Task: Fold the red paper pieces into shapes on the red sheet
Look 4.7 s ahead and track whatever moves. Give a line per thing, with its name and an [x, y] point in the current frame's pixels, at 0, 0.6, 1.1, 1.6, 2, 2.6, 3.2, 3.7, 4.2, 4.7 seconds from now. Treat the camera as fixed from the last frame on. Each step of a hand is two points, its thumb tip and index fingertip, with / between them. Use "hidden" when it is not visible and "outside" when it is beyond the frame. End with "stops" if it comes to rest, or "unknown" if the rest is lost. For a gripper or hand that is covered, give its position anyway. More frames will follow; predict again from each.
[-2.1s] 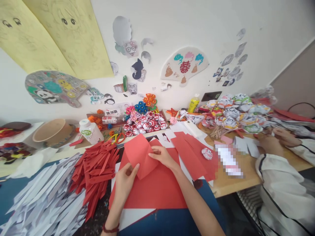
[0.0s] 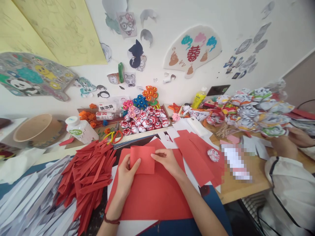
red folded paper piece: [143, 160] [143, 160] [143, 160] [146, 163] [145, 165] [146, 168] [147, 162] [148, 159] [148, 155] [154, 168]
left hand: [141, 159]/[138, 153] [142, 159]/[138, 153] [141, 160]/[138, 154] [138, 160]/[137, 160] [135, 157]/[135, 157] [132, 156]/[135, 155] [136, 159]/[137, 158] [138, 161]/[138, 164] [135, 160]/[136, 162] [139, 163]/[141, 167]
right hand: [152, 155]/[151, 156] [153, 155]/[151, 158] [153, 155]/[151, 158] [155, 155]/[156, 161] [154, 157]/[156, 163] [153, 158]/[156, 163] [156, 153]/[160, 159] [158, 152]/[162, 158] [159, 150]/[162, 155] [152, 152]/[151, 151]

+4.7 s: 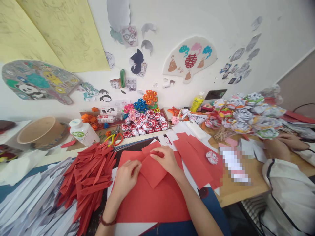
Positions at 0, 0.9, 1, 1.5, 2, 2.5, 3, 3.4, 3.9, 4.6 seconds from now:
red folded paper piece: [153, 170] [153, 171] [155, 170] [150, 183] [144, 188] [145, 180] [152, 171] [153, 175] [151, 170] [147, 186]
left hand: [139, 165]/[141, 169] [141, 169]/[142, 174] [136, 172]/[137, 177] [143, 166]/[145, 171] [141, 170]/[141, 176] [135, 166]/[138, 169] [150, 187]/[151, 171] [136, 177]/[142, 167] [137, 209]/[148, 196] [136, 183]/[138, 179]
right hand: [151, 154]/[151, 153] [153, 156]/[152, 160] [160, 150]/[159, 155] [154, 163]/[154, 167] [156, 171]/[155, 176] [156, 171]/[155, 174] [159, 163]/[161, 168] [160, 168]/[164, 171] [168, 152]/[163, 154] [164, 169]/[158, 169]

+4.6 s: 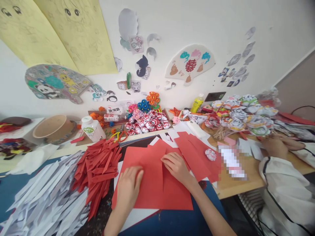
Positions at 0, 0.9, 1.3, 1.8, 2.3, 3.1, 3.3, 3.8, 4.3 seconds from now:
red folded paper piece: [150, 176] [151, 175] [151, 175] [148, 178] [144, 169] [143, 173] [140, 175] [144, 165] [149, 158]
red paper square: hidden hidden hidden hidden [162, 163] [164, 165] [163, 164] [166, 152] [166, 152]
left hand: [141, 172]/[143, 169] [150, 161]/[150, 164] [150, 160]/[150, 165] [150, 159]/[150, 165] [139, 158]/[136, 161] [136, 171]/[133, 163] [135, 174]/[129, 167] [137, 162]/[135, 161] [148, 171]/[149, 158]
right hand: [166, 162]/[160, 162] [154, 159]/[154, 162] [153, 160]/[152, 163] [153, 159]/[152, 162] [158, 150]/[160, 154] [159, 151]/[160, 154] [158, 151]/[159, 156] [155, 164]/[154, 165] [153, 160]/[148, 163]

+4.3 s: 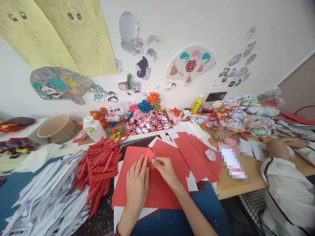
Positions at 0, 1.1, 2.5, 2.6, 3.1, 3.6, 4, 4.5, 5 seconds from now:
red folded paper piece: [149, 157] [147, 163] [149, 170] [149, 172] [150, 175] [149, 173] [149, 170] [151, 165] [151, 170]
left hand: [147, 170]/[148, 157] [144, 160]/[143, 158] [146, 164]/[143, 170] [147, 164]/[144, 168] [143, 161]/[142, 168] [144, 165]/[144, 171] stops
right hand: [152, 160]/[148, 163] [152, 156]/[151, 161] [154, 160]/[157, 168] [154, 162]/[156, 169] [154, 164]/[155, 170] [154, 162]/[154, 168] [155, 162]/[158, 170] [158, 158]/[159, 166] [156, 160]/[155, 154]

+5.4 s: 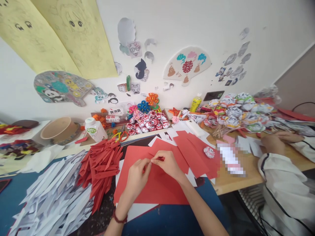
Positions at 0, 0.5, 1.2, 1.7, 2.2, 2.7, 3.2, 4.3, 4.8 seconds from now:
red folded paper piece: [154, 167] [158, 162] [157, 167] [158, 176] [140, 162] [147, 158] [152, 169] [153, 181] [151, 170]
left hand: [150, 164]/[151, 167] [146, 169]/[147, 173] [147, 161]/[149, 166] [148, 164]/[148, 170] [129, 156]/[131, 159] [145, 162]/[142, 151] [147, 164]/[147, 160] [151, 162]/[153, 165] [146, 158]/[145, 158]
right hand: [151, 160]/[152, 162] [161, 150]/[161, 155] [160, 160]/[159, 162] [157, 167]/[157, 170] [168, 159]/[168, 162] [155, 155]/[162, 161] [156, 156]/[156, 158] [152, 162]/[152, 164] [154, 163]/[156, 164]

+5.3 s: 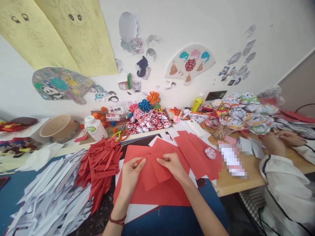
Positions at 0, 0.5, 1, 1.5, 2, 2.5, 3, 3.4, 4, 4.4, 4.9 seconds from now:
red folded paper piece: [152, 173] [146, 168] [147, 158] [142, 156] [147, 161] [95, 156] hidden hidden hidden hidden hidden
red paper square: [165, 149] [165, 149] [165, 149] [165, 149] [165, 149] [165, 149] [165, 149] [170, 158] [166, 160] [158, 162] [154, 171]
small red paper rectangle: hidden [160, 163] [159, 158] [160, 157] hidden hidden hidden hidden hidden hidden hidden
left hand: [146, 160]/[146, 158] [144, 158]/[143, 156] [147, 163]/[144, 171] [141, 162]/[136, 172] [147, 166]/[147, 166] [98, 164]/[93, 163] [141, 168]/[138, 160] [159, 160]/[157, 161] [152, 159]/[151, 161] [151, 165]/[149, 156] [151, 165]/[152, 169]
right hand: [158, 159]/[166, 167] [160, 156]/[168, 164] [158, 161]/[158, 163] [163, 158]/[171, 166] [153, 165]/[155, 174] [167, 161]/[170, 152] [169, 160]/[170, 153] [170, 158]/[173, 149] [167, 159]/[165, 159] [161, 161]/[162, 164] [158, 165]/[159, 161]

